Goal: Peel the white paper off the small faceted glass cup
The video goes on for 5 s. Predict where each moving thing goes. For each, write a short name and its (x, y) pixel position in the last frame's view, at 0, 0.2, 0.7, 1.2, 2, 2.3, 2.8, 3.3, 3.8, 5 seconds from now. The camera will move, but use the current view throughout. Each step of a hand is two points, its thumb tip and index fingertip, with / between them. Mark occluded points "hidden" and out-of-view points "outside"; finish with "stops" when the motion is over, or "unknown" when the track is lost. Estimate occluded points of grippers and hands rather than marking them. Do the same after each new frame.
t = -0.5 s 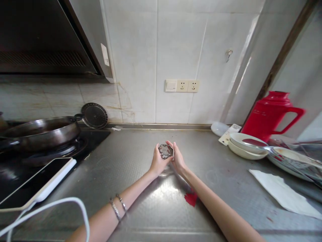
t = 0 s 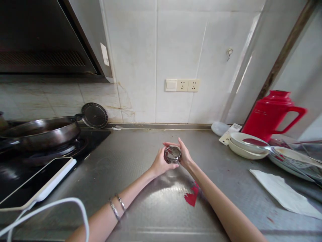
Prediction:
small faceted glass cup: (172, 155) (171, 154) (168, 151) (172, 155) (169, 151) (172, 152) (167, 150) (173, 151) (171, 152) (170, 152)
small piece of white paper: hidden hidden hidden hidden hidden hidden (174, 151) hidden hidden (172, 143)
left hand: (178, 166)/(170, 147) (177, 163)/(169, 145) (174, 160)/(163, 145) (177, 165)/(169, 147) (173, 160)/(165, 145) (177, 164)/(170, 146) (173, 158)/(163, 144) (175, 160)/(171, 146) (177, 162)/(172, 147) (175, 160)/(168, 145)

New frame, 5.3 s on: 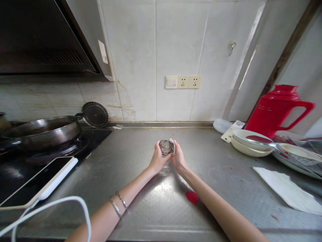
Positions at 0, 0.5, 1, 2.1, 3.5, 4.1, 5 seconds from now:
small faceted glass cup: (167, 147) (172, 151) (166, 146) (169, 150) (165, 146) (170, 147) (165, 144)
left hand: (172, 154)/(162, 141) (179, 163)/(168, 141) (173, 155)/(162, 140) (176, 158)/(163, 139) (172, 154)/(160, 141) (175, 156)/(167, 141) (168, 152)/(166, 141)

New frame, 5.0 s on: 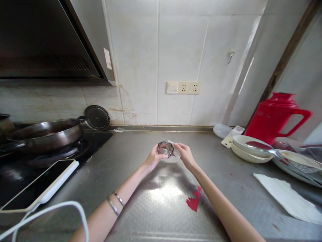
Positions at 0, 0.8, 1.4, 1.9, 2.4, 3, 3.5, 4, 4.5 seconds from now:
small faceted glass cup: (166, 149) (166, 153) (160, 148) (163, 150) (167, 153) (161, 145) (160, 145) (165, 150) (168, 152)
small piece of white paper: (175, 151) (165, 147) (163, 148) (159, 150) (166, 145) (173, 146) (168, 164) stops
left hand: (169, 157)/(167, 146) (171, 163)/(165, 148) (168, 155)/(160, 144) (172, 160)/(165, 146) (173, 163)/(167, 146) (166, 154)/(159, 142) (165, 152)/(159, 141) (168, 158)/(165, 146) (171, 164)/(171, 148)
right hand: (174, 144)/(171, 147) (171, 148)/(166, 148) (169, 153)/(163, 151) (165, 157)/(156, 153) (171, 150)/(164, 147) (177, 144)/(174, 149) (166, 156)/(166, 158) (171, 159)/(166, 145) (172, 163)/(168, 148)

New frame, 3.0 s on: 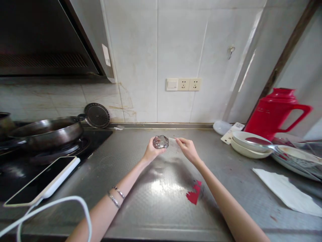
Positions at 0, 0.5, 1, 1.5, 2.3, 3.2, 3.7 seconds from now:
small faceted glass cup: (160, 142) (160, 141) (164, 146) (168, 148) (180, 150) (210, 152) (216, 155)
small piece of white paper: (173, 142) (168, 160) stops
left hand: (166, 150)/(159, 139) (165, 148)/(159, 138) (168, 153)/(165, 142) (171, 160)/(171, 144) (182, 162)/(177, 147) (212, 164)/(204, 148) (219, 166)/(211, 152)
right hand: (177, 140)/(174, 145) (166, 152)/(166, 154) (171, 154)/(166, 141) (172, 159)/(168, 144) (184, 161)/(180, 145) (217, 163)/(210, 147) (222, 165)/(216, 151)

